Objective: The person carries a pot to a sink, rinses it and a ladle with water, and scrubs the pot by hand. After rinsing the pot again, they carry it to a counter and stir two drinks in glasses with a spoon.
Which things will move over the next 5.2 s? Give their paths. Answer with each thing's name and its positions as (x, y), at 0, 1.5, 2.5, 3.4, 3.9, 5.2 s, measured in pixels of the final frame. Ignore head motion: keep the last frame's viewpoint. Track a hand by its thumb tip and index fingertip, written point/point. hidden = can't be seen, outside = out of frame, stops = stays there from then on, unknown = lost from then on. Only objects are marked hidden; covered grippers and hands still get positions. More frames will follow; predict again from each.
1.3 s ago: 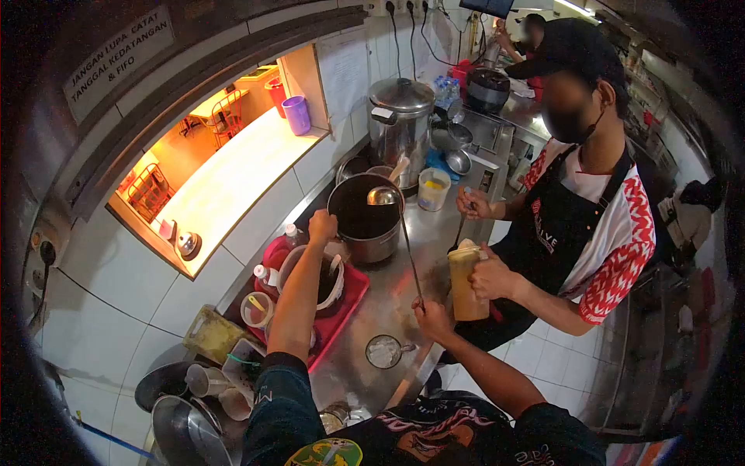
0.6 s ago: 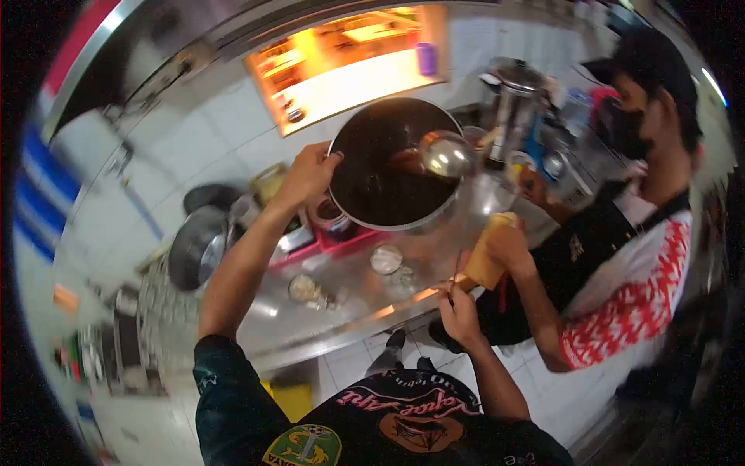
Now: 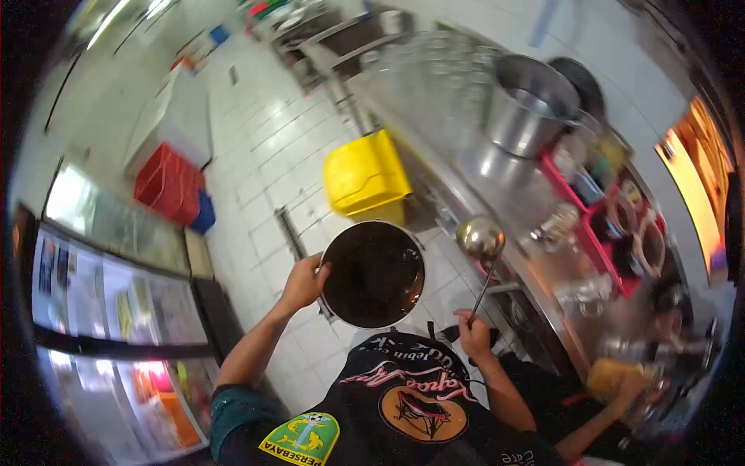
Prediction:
steel stock pot with sticker: (372, 275) (243, 145) (299, 43) (323, 37) (320, 31) (358, 43)
long steel ladle: (485, 268) (260, 97) (333, 24) (357, 31) (359, 19) (357, 42)
left hand: (329, 263)/(330, 259) (225, 156)/(227, 157) (299, 37)/(298, 39) (336, 25)/(334, 34) (333, 20)/(332, 29) (266, 46)/(270, 52)
right hand: (463, 317)/(458, 316) (250, 126)/(255, 122) (303, 37)/(307, 40) (339, 30)/(336, 35) (330, 22)/(329, 27) (349, 47)/(355, 49)

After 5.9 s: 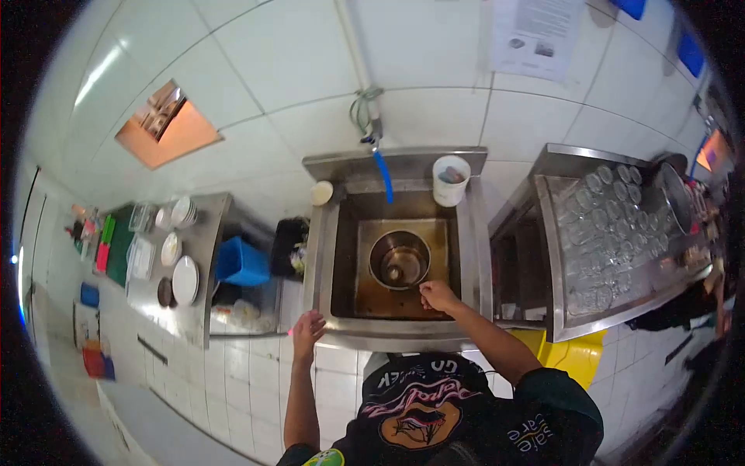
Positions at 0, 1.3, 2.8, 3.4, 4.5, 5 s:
long steel ladle: (405, 277) (401, 238) (401, 238) (401, 238) (401, 238) (389, 253)
left hand: (307, 315)/(317, 313) (377, 140)/(367, 158) (377, 139)/(362, 159) (374, 145)/(369, 153) (414, 250)/(416, 245) (367, 255)/(367, 250)
right hand: (420, 290)/(419, 295) (465, 361)/(468, 369) (463, 375)/(462, 380) (460, 377)/(457, 387) (465, 390)/(458, 399) (460, 387)/(452, 398)

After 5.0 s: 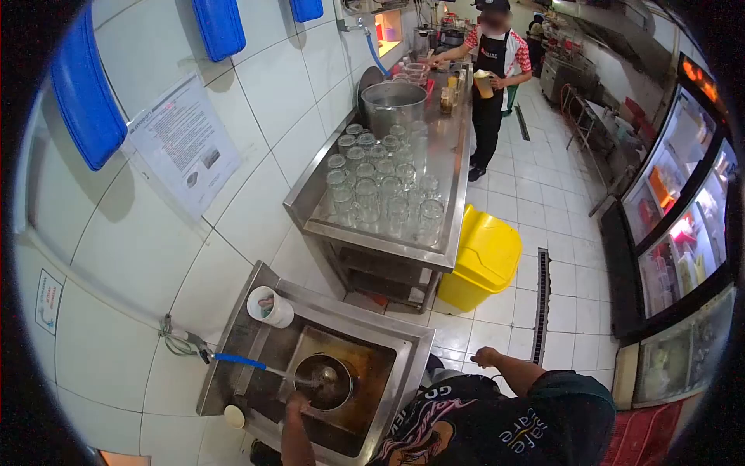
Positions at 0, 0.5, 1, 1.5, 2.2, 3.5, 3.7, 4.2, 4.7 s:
long steel ladle: (312, 388) (318, 412) (328, 421) (288, 432) (293, 422) (345, 420) (342, 419) (348, 399) (340, 403)
dish scrubbing sponge: (265, 304) (265, 304) (265, 304) (265, 304) hidden (337, 381) (337, 384) hidden hidden
left hand: (310, 405)/(305, 403) (313, 427)/(312, 429) (346, 420)/(364, 418) (312, 411)/(318, 405) (315, 419)/(328, 422) (323, 404)/(342, 415) (321, 403)/(340, 414) (338, 389)/(352, 403) (321, 397)/(340, 404)
right hand: (468, 359)/(478, 368) (444, 364)/(452, 361) (334, 358)/(331, 359) (263, 336)/(260, 325) (256, 304)/(249, 299) (320, 381)/(317, 382) (323, 389)/(315, 389) (325, 347)/(322, 363) (316, 357)/(313, 381)

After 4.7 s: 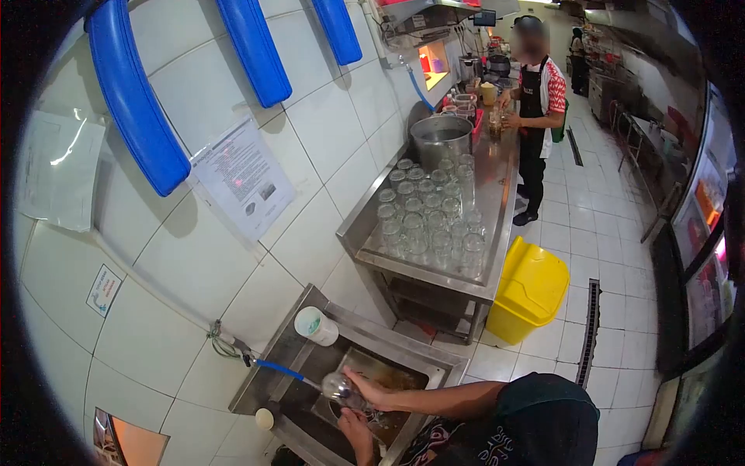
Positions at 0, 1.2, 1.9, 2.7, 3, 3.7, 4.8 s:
long steel ladle: (350, 408) (311, 424) (321, 425) (317, 384) (321, 390) (329, 395) (321, 392)
dish scrubbing sponge: hidden (355, 410) (408, 354) (311, 324) stops
left hand: (344, 408)/(361, 417) (282, 414)/(278, 413) (302, 408)/(308, 404) (318, 382)/(316, 380) (321, 384)/(322, 382) (322, 391)/(327, 391) (277, 412)/(286, 403)
right hand: (346, 371)/(339, 391) (352, 418)/(365, 413) (391, 367)/(394, 368) (311, 368)/(310, 366) (316, 379)/(316, 383) (321, 395)/(323, 398) (352, 359)/(356, 350)

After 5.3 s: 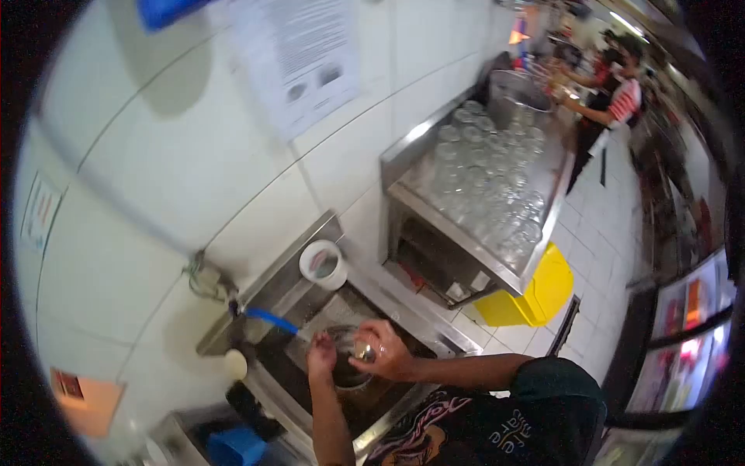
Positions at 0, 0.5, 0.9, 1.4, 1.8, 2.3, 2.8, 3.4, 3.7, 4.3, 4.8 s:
long steel ladle: (353, 349) (348, 377) (342, 367) (309, 352) (324, 363) (341, 371) (371, 391) (417, 397) (446, 346) (527, 192) (508, 170)
left hand: (313, 335)/(317, 338) (308, 367)/(323, 367) (308, 335)/(311, 334) (264, 359)/(263, 350) (334, 367)/(331, 360) (356, 377)/(352, 365) (349, 387)/(341, 374) (379, 367)/(389, 375) (427, 366)/(432, 368) (406, 390)/(410, 391) (401, 397)/(399, 396)
right hand: (356, 360)/(360, 336) (375, 393)/(374, 382) (355, 383)/(355, 386) (332, 351)/(332, 359) (311, 337)/(306, 344) (323, 357)/(325, 363) (391, 393)/(387, 392) (449, 382)/(449, 377) (478, 365)/(479, 360) (534, 221)/(536, 220) (513, 190)/(516, 185)

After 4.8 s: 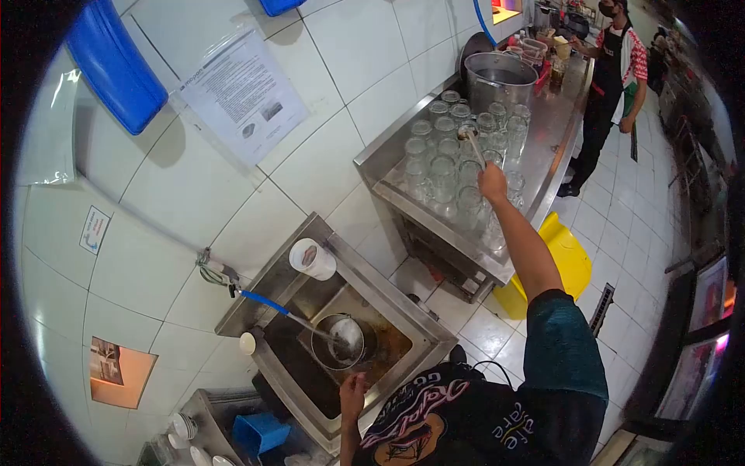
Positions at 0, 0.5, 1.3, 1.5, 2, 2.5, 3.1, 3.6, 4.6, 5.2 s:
steel stock pot with sticker: (341, 341) (341, 341) (321, 326) (334, 332) (339, 343) (344, 333) (333, 352) (325, 336) stops
long steel ladle: (477, 154) (485, 167) stops
left hand: (361, 376)/(364, 376) (358, 371)/(359, 372) (346, 340)/(343, 347) (355, 349)/(348, 348) (310, 329)/(316, 345) (301, 346)/(318, 343) (331, 346)/(322, 351) (347, 353)/(342, 351) (289, 332)/(302, 328) (321, 326)/(326, 329)
right hand: (481, 173)/(486, 168) (486, 179)/(500, 161) (542, 362)/(559, 354) (524, 404)/(534, 409) (505, 367)/(512, 368) (506, 392)/(514, 398) (490, 383)/(497, 385) (498, 395)/(505, 400) stops

